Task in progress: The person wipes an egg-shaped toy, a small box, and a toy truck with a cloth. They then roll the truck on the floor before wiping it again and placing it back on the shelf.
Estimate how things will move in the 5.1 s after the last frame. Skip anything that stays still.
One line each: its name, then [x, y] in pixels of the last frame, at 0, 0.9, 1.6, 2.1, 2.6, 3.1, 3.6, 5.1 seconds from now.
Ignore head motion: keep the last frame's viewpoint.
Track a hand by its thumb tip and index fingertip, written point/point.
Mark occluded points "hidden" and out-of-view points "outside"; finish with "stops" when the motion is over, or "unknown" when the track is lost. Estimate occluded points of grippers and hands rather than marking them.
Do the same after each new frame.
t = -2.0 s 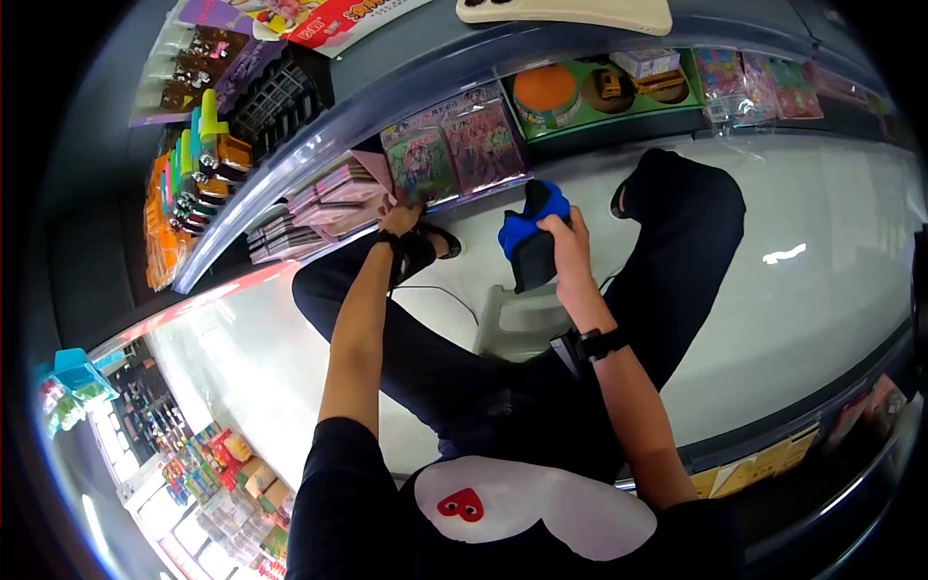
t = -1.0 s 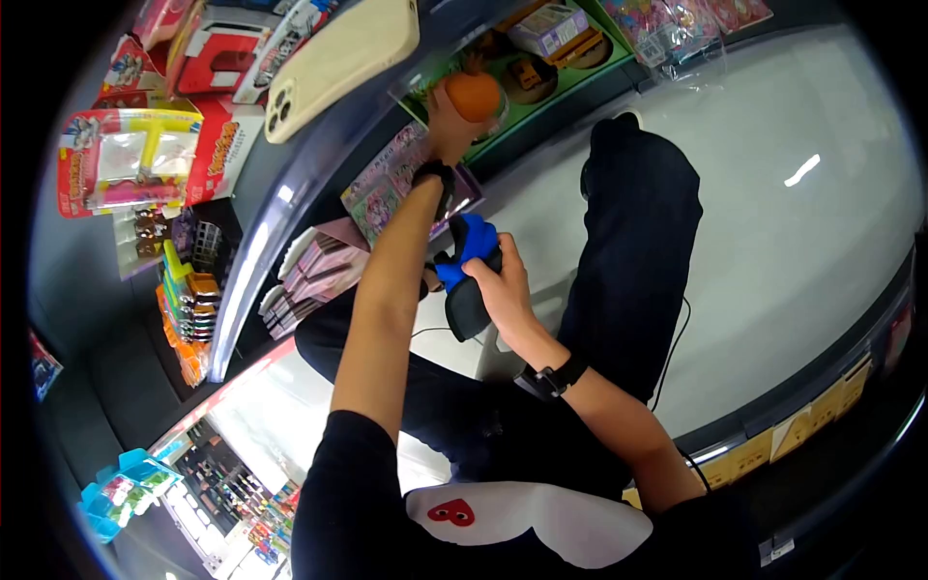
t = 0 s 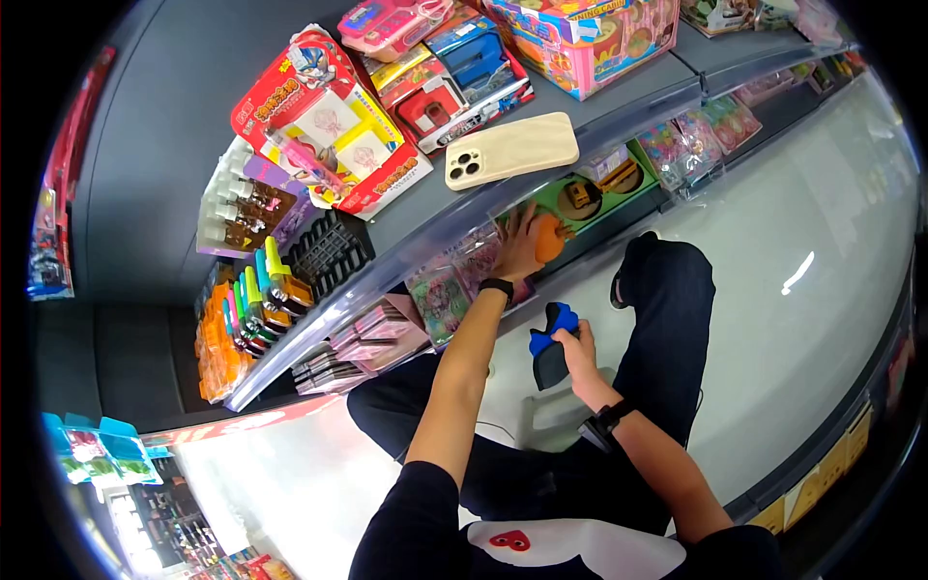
blue and gray cloth: [552, 344] [551, 341] [465, 375] [537, 364] [577, 338] [572, 348] [525, 364] [599, 333]
orange egg-shaped toy: [545, 238] [468, 350] [456, 390] [482, 386] [501, 342] [518, 333] [506, 317] [536, 338]
left hand: [542, 259]/[544, 213] [427, 361]/[457, 320] [471, 394]/[458, 332] [444, 373]/[486, 329] [452, 311]/[500, 305] [467, 329]/[497, 306] [473, 312]/[493, 291] [486, 342]/[519, 305]
right hand: [558, 333]/[565, 326] [549, 347]/[561, 321] [477, 399]/[463, 369] [539, 378]/[540, 354] [565, 349]/[584, 336] [566, 358]/[586, 334] [527, 388]/[541, 365] [602, 335]/[621, 305]

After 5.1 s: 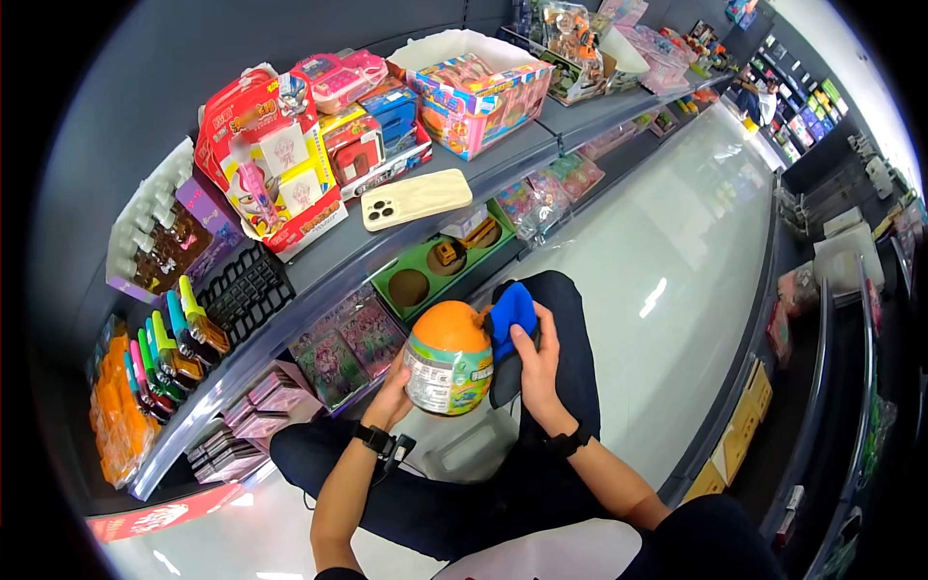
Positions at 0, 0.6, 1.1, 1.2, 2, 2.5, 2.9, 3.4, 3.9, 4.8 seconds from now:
blue and gray cloth: [509, 329] [527, 316] [504, 353] [509, 351] [429, 386] [483, 379] [470, 328] [479, 363] [524, 358] [437, 362]
orange egg-shaped toy: [448, 358] [468, 349] [426, 331] [428, 340] [422, 322] [442, 317] [421, 350] [430, 307] [399, 330] [415, 331]
left hand: [405, 368]/[421, 340] [411, 328]/[451, 325] [372, 340]/[416, 322] [371, 343]/[415, 326] [367, 334]/[411, 317] [387, 322]/[430, 309] [390, 330]/[438, 317] [384, 332]/[428, 324] [347, 343]/[393, 321] [376, 359]/[418, 348]
right hand: [513, 328]/[520, 305] [518, 320]/[530, 312] [516, 327]/[508, 317] [518, 320]/[512, 312] [429, 401]/[448, 387] [494, 370]/[508, 366] [511, 343]/[520, 282] [508, 351]/[507, 323] [550, 373]/[555, 311] [419, 366]/[443, 299]

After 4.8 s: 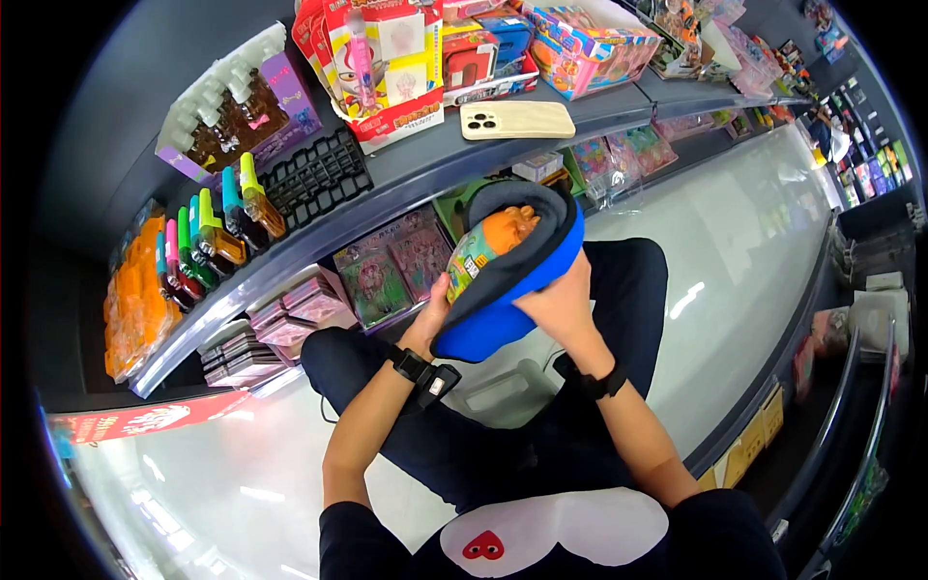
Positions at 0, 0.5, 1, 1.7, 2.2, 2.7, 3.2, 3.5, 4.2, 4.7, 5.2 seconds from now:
blue and gray cloth: [519, 280] [539, 304] [560, 290] [546, 297] [543, 304] [545, 307] [544, 317] [538, 313] [533, 302] [544, 326] [514, 312]
orange egg-shaped toy: [487, 252] [524, 266] [509, 286] [497, 281] [500, 277] [505, 268] [496, 294] [481, 309] [485, 343] [479, 340] [456, 317]
left hand: [442, 272]/[484, 272] [509, 296]/[498, 243] [492, 293]/[493, 256] [463, 259]/[488, 257] [473, 259]/[491, 256] [471, 256]/[493, 254] [483, 315]/[495, 246] [472, 283]/[475, 276] [522, 373]/[523, 299] [511, 366]/[529, 303] [508, 328]/[464, 283]
right hand: [500, 281]/[539, 217] [590, 259]/[571, 248] [544, 290]/[555, 259] [515, 319]/[532, 279] [506, 328]/[530, 278] [490, 323]/[525, 279] [533, 259]/[549, 226] [501, 292]/[509, 268] [512, 301]/[508, 285] [521, 312]/[508, 306] [506, 308]/[502, 285]

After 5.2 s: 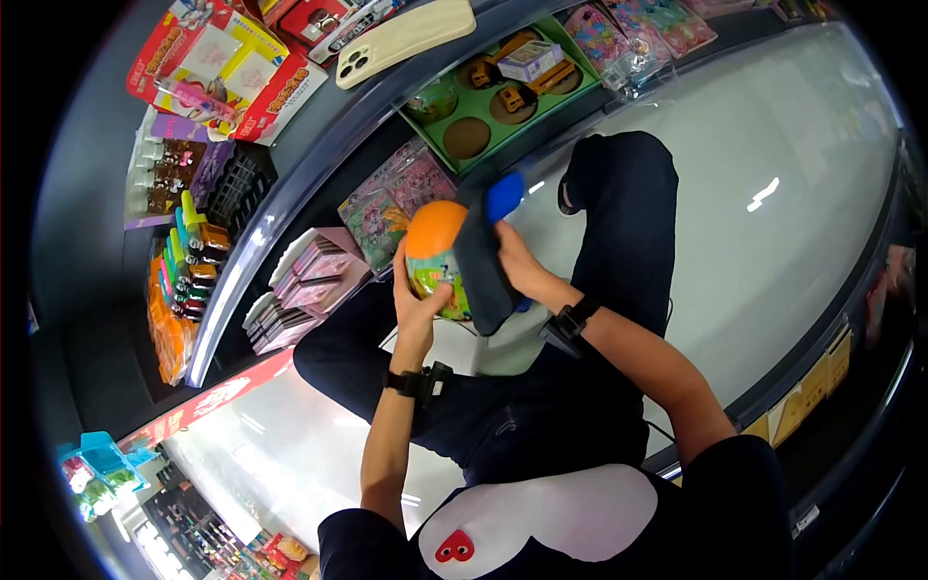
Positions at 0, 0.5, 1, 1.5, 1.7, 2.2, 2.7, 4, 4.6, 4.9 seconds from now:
blue and gray cloth: [486, 254] [536, 257] [529, 198] [506, 222] [499, 219] [505, 205] [510, 199] [505, 209] [486, 292] [492, 263]
orange egg-shaped toy: [439, 260] [452, 272] [444, 213] [455, 119] [458, 126] stops
green egg-shaped toy: [431, 100] [431, 100] [431, 100] [431, 100] [431, 100] [431, 100] [434, 92] [384, 243] [416, 253] [419, 250]
left hand: [455, 286]/[411, 237] [487, 317]/[396, 267] [422, 210]/[405, 188] [470, 111]/[439, 95] [475, 121]/[440, 112] [440, 123]/[427, 109] [412, 89]/[399, 76] [331, 258]/[347, 237] [405, 273]/[364, 219] [415, 262]/[368, 221]
right hand: [473, 253]/[470, 223] [499, 234]/[492, 186] [503, 204]/[490, 181] [498, 195]/[475, 193] [474, 204]/[467, 208] [480, 179]/[471, 188] [485, 201]/[485, 204] [475, 223]/[454, 196] [457, 278]/[449, 238] [459, 260]/[443, 217]

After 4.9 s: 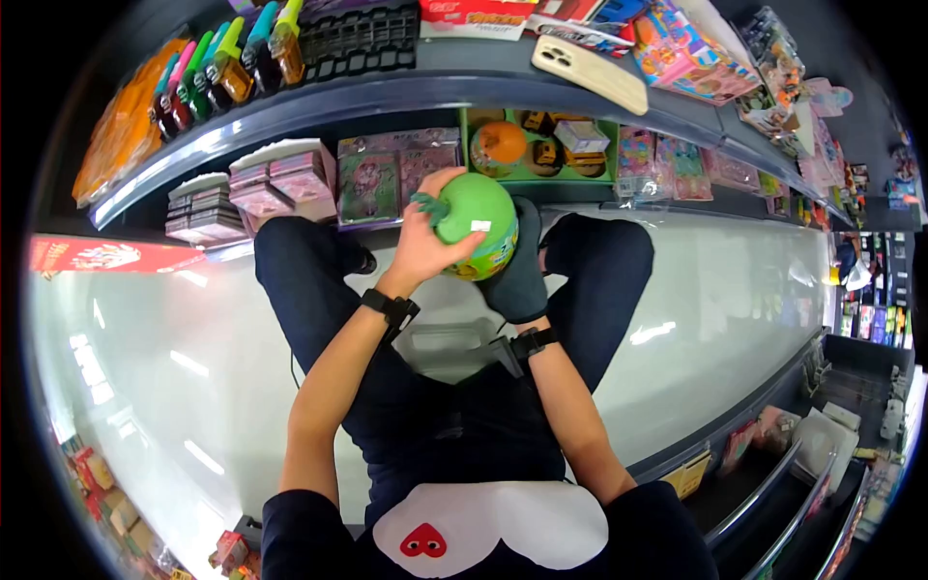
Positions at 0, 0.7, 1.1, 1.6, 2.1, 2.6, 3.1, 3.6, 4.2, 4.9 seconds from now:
blue and gray cloth: [519, 273] [580, 281] [546, 269] [534, 279] [537, 279] [532, 264] [532, 287] [543, 271] [518, 271] [544, 253]
green egg-shaped toy: [473, 226] [537, 256] [496, 208] [492, 253] [487, 256] [491, 225] [465, 264] [483, 256] [471, 231] [470, 216]
left hand: [481, 234]/[462, 172] [544, 298]/[547, 217] [461, 193]/[463, 181] [493, 269]/[489, 204] [476, 233]/[476, 203] [504, 252]/[470, 176] [430, 216]/[445, 205] [490, 273]/[475, 207] [454, 209]/[471, 212] [460, 181]/[457, 185]
right hand: [488, 256]/[502, 213] [532, 263]/[557, 216] [512, 253]/[534, 214] [517, 270]/[520, 239] [509, 254]/[514, 220] [503, 250]/[508, 217] [512, 264]/[517, 231] [524, 259]/[535, 226] [503, 250]/[522, 226] [527, 240]/[551, 213]

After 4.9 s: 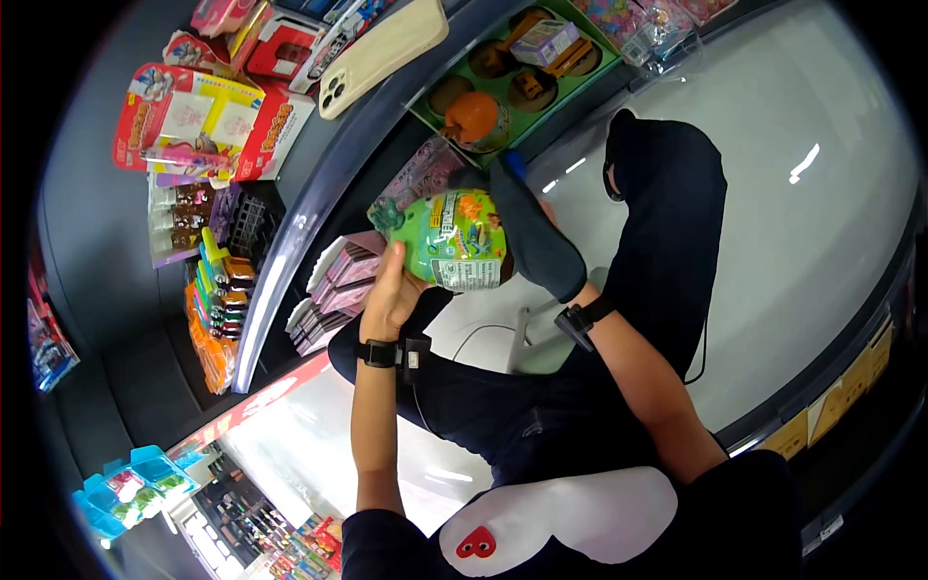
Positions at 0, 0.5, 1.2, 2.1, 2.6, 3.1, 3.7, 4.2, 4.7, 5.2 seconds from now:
blue and gray cloth: [534, 232] [533, 229] [526, 231] [535, 215] [543, 212] [545, 211] [552, 230] [516, 257] [523, 268] [529, 258]
green egg-shaped toy: [452, 239] [475, 215] [443, 204] [449, 86] [469, 77] [453, 75] hidden hidden hidden hidden
small purple box: [544, 42] [544, 42] [544, 42] [544, 42] [544, 42] [545, 39] [516, 214] [484, 232] [478, 237] [486, 270]
left hand: [398, 239]/[420, 225] [464, 185]/[449, 167] [393, 182]/[398, 170] [437, 76]/[423, 69] [486, 60]/[466, 45] [550, 42]/[515, 39] [513, 243]/[502, 211] [486, 273]/[449, 228] [451, 273]/[420, 237] [471, 276]/[457, 228]
right hand: [506, 232]/[512, 188] [511, 205]/[520, 196] [497, 213]/[504, 199] [521, 205]/[521, 196] [521, 206]/[525, 197] [544, 211]/[534, 198] [522, 234]/[533, 196] [475, 267]/[460, 226] [474, 275]/[458, 239] [494, 245]/[484, 219]

